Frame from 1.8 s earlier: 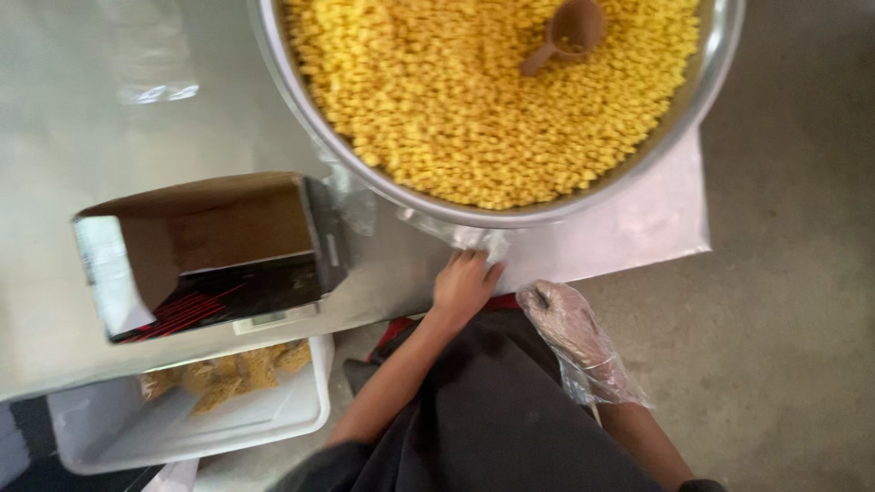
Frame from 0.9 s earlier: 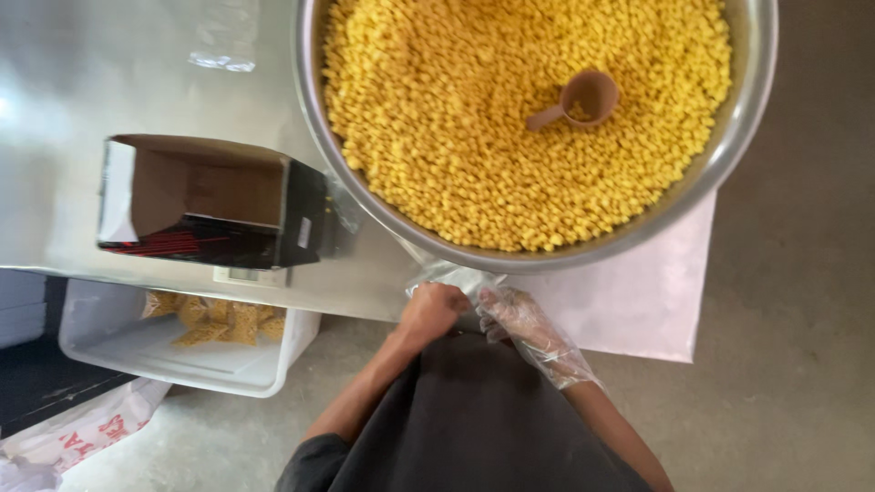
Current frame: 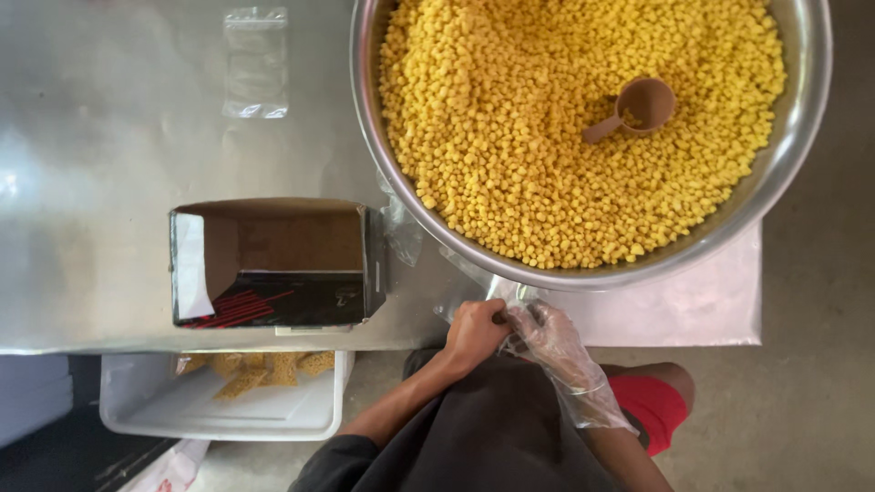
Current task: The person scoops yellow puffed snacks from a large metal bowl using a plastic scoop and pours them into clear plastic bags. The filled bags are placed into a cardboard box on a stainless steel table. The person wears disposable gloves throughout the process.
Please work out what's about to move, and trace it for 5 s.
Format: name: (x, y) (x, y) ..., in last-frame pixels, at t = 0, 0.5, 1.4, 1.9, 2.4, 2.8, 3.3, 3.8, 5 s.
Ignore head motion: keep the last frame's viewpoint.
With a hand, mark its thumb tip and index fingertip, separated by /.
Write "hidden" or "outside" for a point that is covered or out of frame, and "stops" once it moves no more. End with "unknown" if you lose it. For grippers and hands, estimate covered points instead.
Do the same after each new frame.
clear zip bag: (509, 298) (499, 302) (516, 315) (495, 312) (500, 309) (484, 312) (469, 303) (471, 313) (541, 346)
left hand: (512, 320)/(503, 317) (519, 325)/(510, 336) (506, 330)/(494, 331) (521, 357)/(521, 349) (514, 362)/(512, 355) (514, 358)/(514, 350) (507, 390)/(534, 331) (512, 382)/(553, 337) (533, 395)/(539, 293)
right hand: (513, 309)/(513, 318) (523, 320)/(509, 319) (540, 323)/(552, 328) (523, 347)/(513, 326) (532, 307)/(510, 294) (511, 293)/(491, 279) (502, 339)/(483, 317) (506, 370)/(499, 344) (599, 111)/(618, 113)

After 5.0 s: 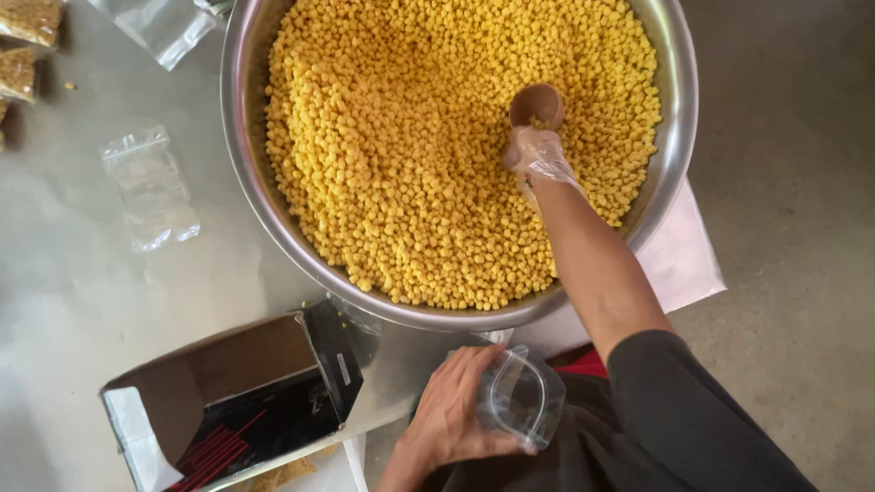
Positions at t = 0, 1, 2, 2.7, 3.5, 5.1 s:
brown plastic measuring scoop: (536, 109) (499, 223) (518, 165) (505, 175) (505, 170) hidden
clear zip bag: (520, 396) (480, 382) (471, 409) (477, 409) (446, 327) (494, 158)
left hand: (528, 449)/(500, 342) (501, 453)/(464, 329) (495, 478)/(446, 353) (499, 477)/(450, 353) (474, 364)/(406, 280) (506, 193)/(460, 122)
right hand: (501, 135)/(520, 128) (540, 206)/(514, 185) (541, 175)/(495, 156) (519, 146)/(549, 123) (473, 180)/(476, 179) (473, 173)/(474, 179)

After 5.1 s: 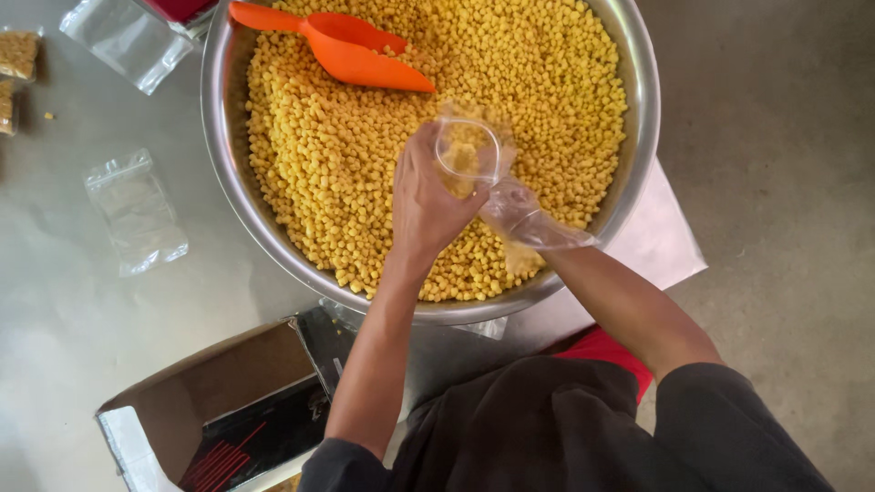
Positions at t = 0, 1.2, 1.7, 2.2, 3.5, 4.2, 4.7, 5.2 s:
brown plastic measuring scoop: hidden hidden (587, 69) (542, 78) (515, 170) stops
clear zip bag: (470, 153) (475, 156) (498, 151) (491, 140) (161, 422) (231, 355) (230, 366) (232, 365)
left hand: (484, 186)/(434, 121) (499, 191)/(434, 122) (506, 185)/(468, 121) (501, 169)/(455, 113) (180, 392)/(56, 458) (257, 335)/(177, 368) (248, 354)/(118, 417) outside
right hand: (452, 171)/(455, 178) (451, 205)/(453, 214) (613, 106)/(632, 72) (582, 123)/(571, 83) (497, 282)/(488, 244) (519, 284)/(511, 251) (514, 292)/(506, 259) (505, 286)/(494, 264)

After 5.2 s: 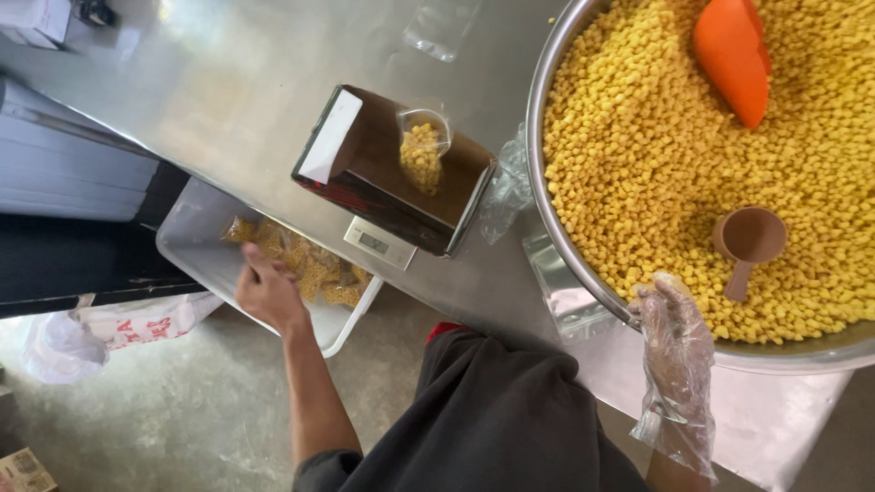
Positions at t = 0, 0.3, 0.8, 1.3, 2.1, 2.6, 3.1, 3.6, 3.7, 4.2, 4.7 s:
clear zip bag: (422, 149) (422, 149) (425, 149) (527, 212) (645, 313) (631, 323) (627, 321) (637, 310) (635, 306) (645, 317) (646, 317)
left hand: (250, 242)/(270, 250) (284, 254)/(281, 250) (411, 151)/(425, 122) (503, 251)/(503, 230) (617, 332)/(625, 306) (638, 302)/(652, 279) (647, 306)/(643, 277) (636, 291)/(645, 277) (626, 286)/(637, 274) (648, 318)/(660, 291) (670, 313)/(675, 294)
right hand: (648, 301)/(657, 280) (640, 287)/(646, 265) (643, 295)/(651, 272) (604, 331)/(644, 265) (682, 347)/(696, 328) (684, 337)/(732, 306) (672, 324)/(682, 315) (696, 322)/(712, 314) (703, 322)/(720, 318) (714, 327)/(730, 322) (681, 326)/(696, 311)

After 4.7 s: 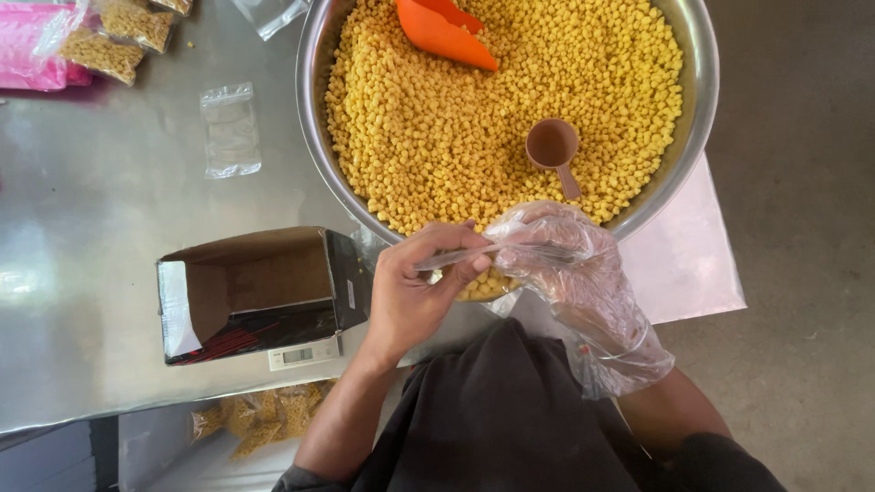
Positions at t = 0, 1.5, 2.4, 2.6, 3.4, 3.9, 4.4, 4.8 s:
clear zip bag: (485, 272) (492, 285) (433, 325) (321, 431) hidden hidden hidden hidden
clear zip bag: hidden hidden hidden hidden (478, 278) (470, 287) (479, 308) (475, 321)
left hand: (485, 260)/(479, 243) (461, 258)/(458, 252) (421, 349)/(404, 354) (307, 453)/(307, 456) (513, 293)/(510, 283) (501, 288)/(487, 288) (501, 332)/(483, 332) (491, 343)/(480, 346)
right hand: (504, 262)/(504, 243) (543, 249)/(555, 246) (539, 227)/(535, 239) (544, 226)/(543, 256) (617, 280)/(608, 305) (552, 289)/(562, 304) (492, 321)/(492, 329) (502, 341)/(505, 347)

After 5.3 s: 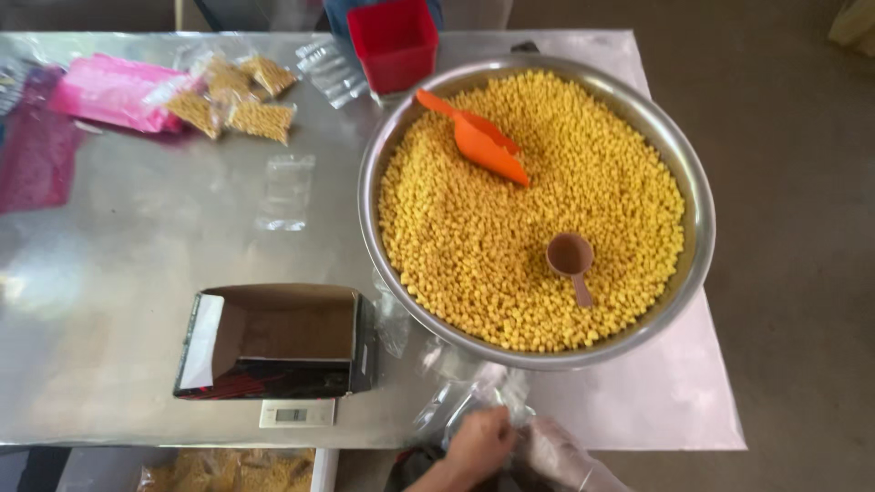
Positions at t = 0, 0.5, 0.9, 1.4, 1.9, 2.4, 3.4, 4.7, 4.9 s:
brown plastic measuring scoop: (570, 260) (570, 260) (570, 260) (570, 260) (570, 260) (570, 260) (570, 260) (616, 186) (566, 244)
clear zip bag: (462, 406) (485, 384) (481, 378) (478, 370) (462, 367) (446, 386) (470, 414) (474, 413) (467, 391)
left hand: (509, 426)/(501, 425) (514, 409)/(511, 397) (511, 397)/(508, 385) (502, 393)/(503, 381) (500, 395)/(502, 383) (505, 467)/(530, 394) (492, 464)/(537, 431) (491, 448)/(465, 365) (494, 430)/(455, 334)
right hand: (521, 435)/(513, 421) (496, 417)/(489, 400) (487, 409)/(480, 391) (476, 396)/(471, 375) (474, 393)/(466, 368) (489, 442)/(471, 413) (494, 471)/(477, 455) (606, 206)/(616, 216) (560, 270)/(570, 272)

